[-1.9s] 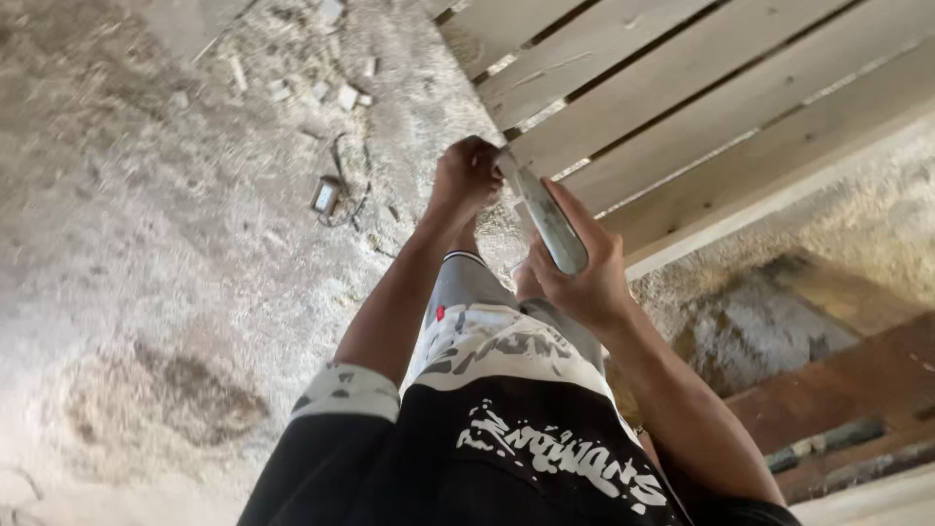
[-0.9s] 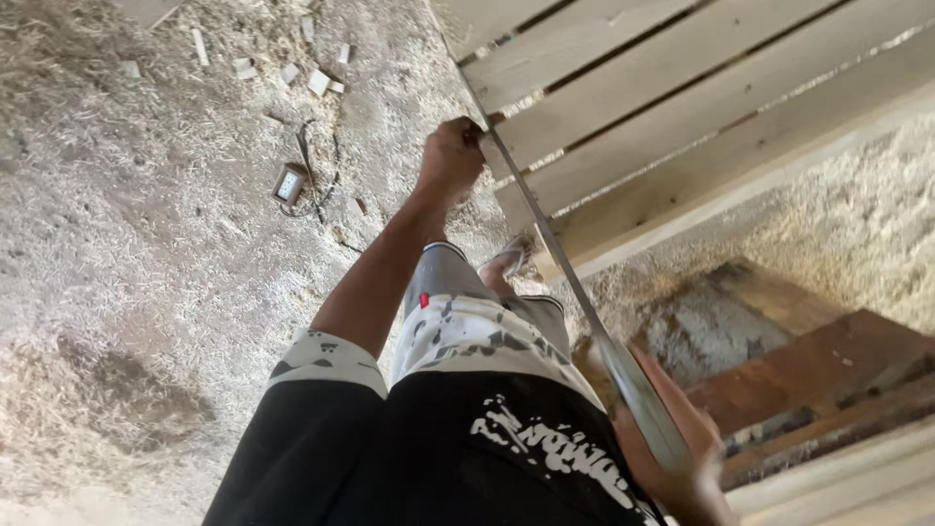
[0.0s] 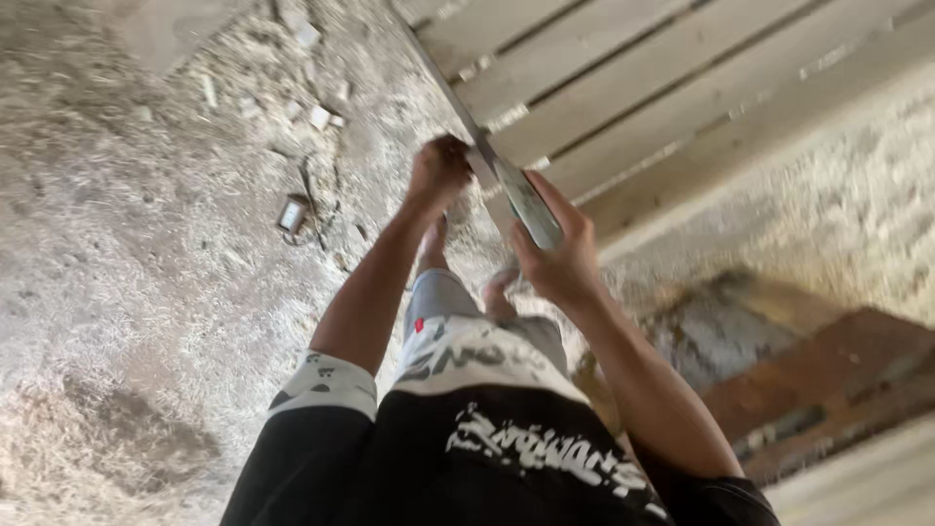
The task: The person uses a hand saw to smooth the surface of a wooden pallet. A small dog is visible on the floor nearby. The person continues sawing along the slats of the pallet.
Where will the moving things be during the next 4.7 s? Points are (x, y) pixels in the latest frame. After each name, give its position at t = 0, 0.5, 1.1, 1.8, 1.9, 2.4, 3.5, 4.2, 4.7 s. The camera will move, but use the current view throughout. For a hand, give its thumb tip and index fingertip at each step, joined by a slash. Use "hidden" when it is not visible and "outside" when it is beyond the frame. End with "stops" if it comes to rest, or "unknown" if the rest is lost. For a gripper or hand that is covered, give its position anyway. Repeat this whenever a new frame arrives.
hand saw with green and grey handle: (500, 168) (485, 166) (493, 173) (482, 162) (493, 178) (493, 177) (583, 329) (589, 330) (556, 264)
left hand: (461, 146)/(472, 152) (467, 152)/(478, 162) (468, 141)/(476, 155) (468, 154)/(472, 161) (465, 161)/(471, 172) (468, 156)/(475, 167) (479, 168)/(479, 175) (478, 171)/(471, 174) (523, 275)/(533, 249)
right hand: (514, 227)/(529, 172) (498, 215)/(509, 163) (508, 232)/(519, 178) (502, 225)/(512, 176) (506, 239)/(517, 185) (511, 237)/(520, 187) (616, 408)/(638, 355) (620, 398)/(635, 349) (564, 326)/(582, 271)

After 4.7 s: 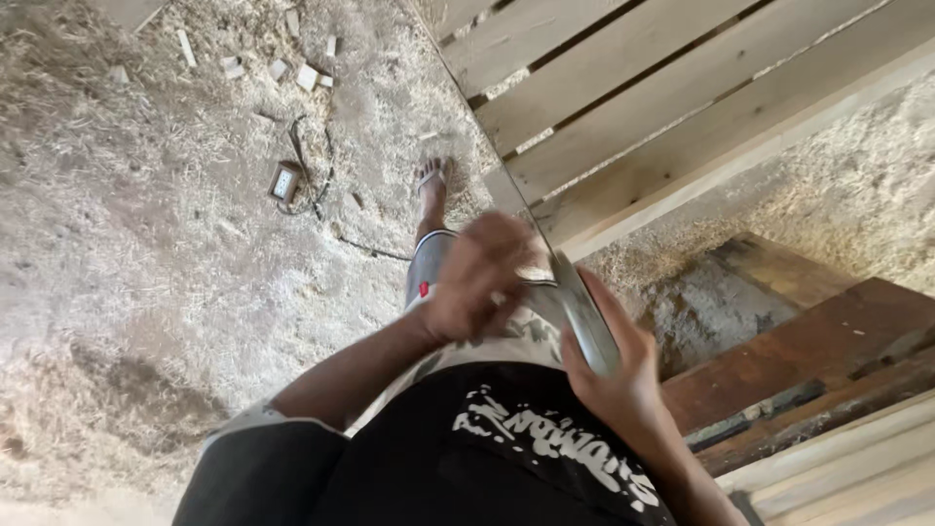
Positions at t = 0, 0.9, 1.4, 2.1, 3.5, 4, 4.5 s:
hand saw with green and grey handle: (560, 266) (576, 283) (596, 336) (612, 378) (579, 314) (591, 326) (489, 160)
left hand: (525, 281)/(533, 254) (463, 173)/(462, 152) (467, 172)/(469, 174) (469, 173)/(474, 173) (482, 186)/(488, 184) (476, 171)/(478, 172) (475, 172)/(479, 167)
right hand: (568, 330)/(586, 274) (600, 371)/(605, 305) (631, 430)/(644, 358) (627, 445)/(640, 378) (605, 386)/(617, 318) (622, 410)/(635, 347) (505, 211)/(509, 169)

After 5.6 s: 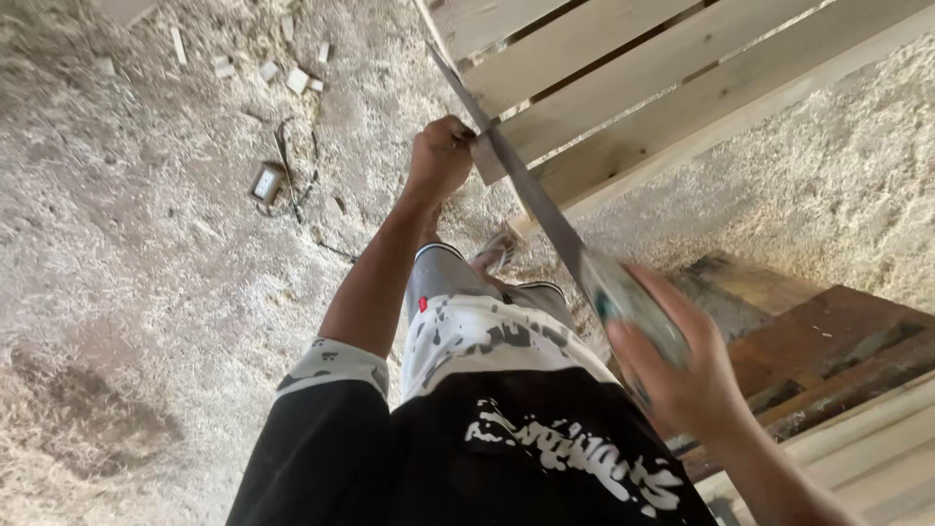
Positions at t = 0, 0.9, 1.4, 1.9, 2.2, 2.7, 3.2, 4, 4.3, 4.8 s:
hand saw with green and grey handle: (580, 260) (484, 194) (352, 235) (160, 274) (232, 203) (222, 240) (287, 256) (251, 281) (306, 210) (261, 216)
left hand: (471, 135)/(473, 134) (464, 153)/(480, 124) (364, 146)/(387, 119) (336, 25)/outside (346, 85)/(284, 35) (343, 102)/(295, 59) (330, 135)/(367, 119) (383, 102)/(325, 49) (347, 107)/(404, 122) (418, 182)/(421, 195)
right hand: (615, 330)/(613, 272) (464, 190)/(463, 130) (417, 354)/(360, 280) (204, 301)/(143, 260) (272, 260)/(231, 241) (293, 302)/(249, 304) (336, 320)/(301, 315) (338, 357)/(298, 356) (336, 272)/(318, 256) (292, 241)/(265, 220)

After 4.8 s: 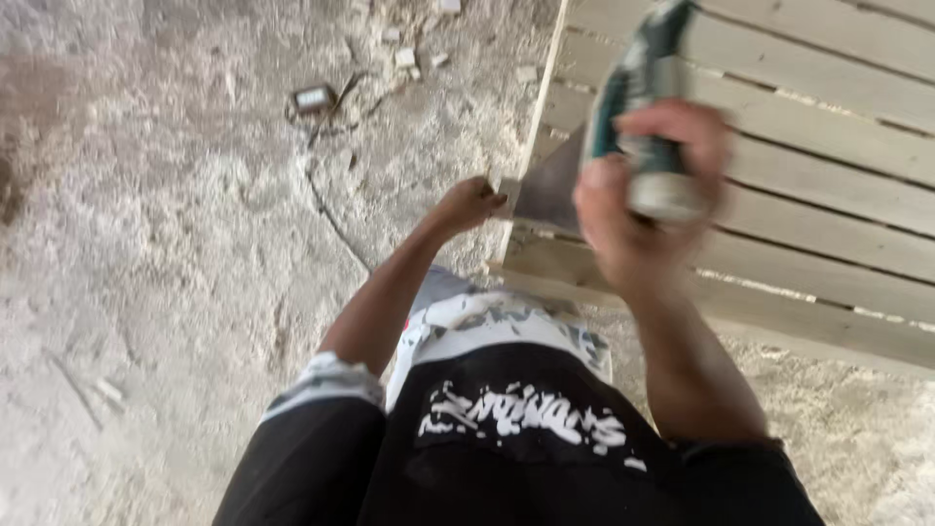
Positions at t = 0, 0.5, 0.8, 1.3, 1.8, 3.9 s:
hand saw with green and grey handle: (614, 131) (652, 139) (565, 149) (561, 206) (552, 189) hidden
left hand: (504, 196)/(492, 207) (505, 194)/(501, 205) (508, 193)/(505, 201) (517, 215)/(507, 222) (516, 188)/(509, 191) (591, 330)/(622, 287)
right hand: (599, 163)/(625, 137) (680, 201)/(730, 170) (544, 198)/(557, 174) (548, 270)/(569, 251) (526, 276)/(536, 252) unknown

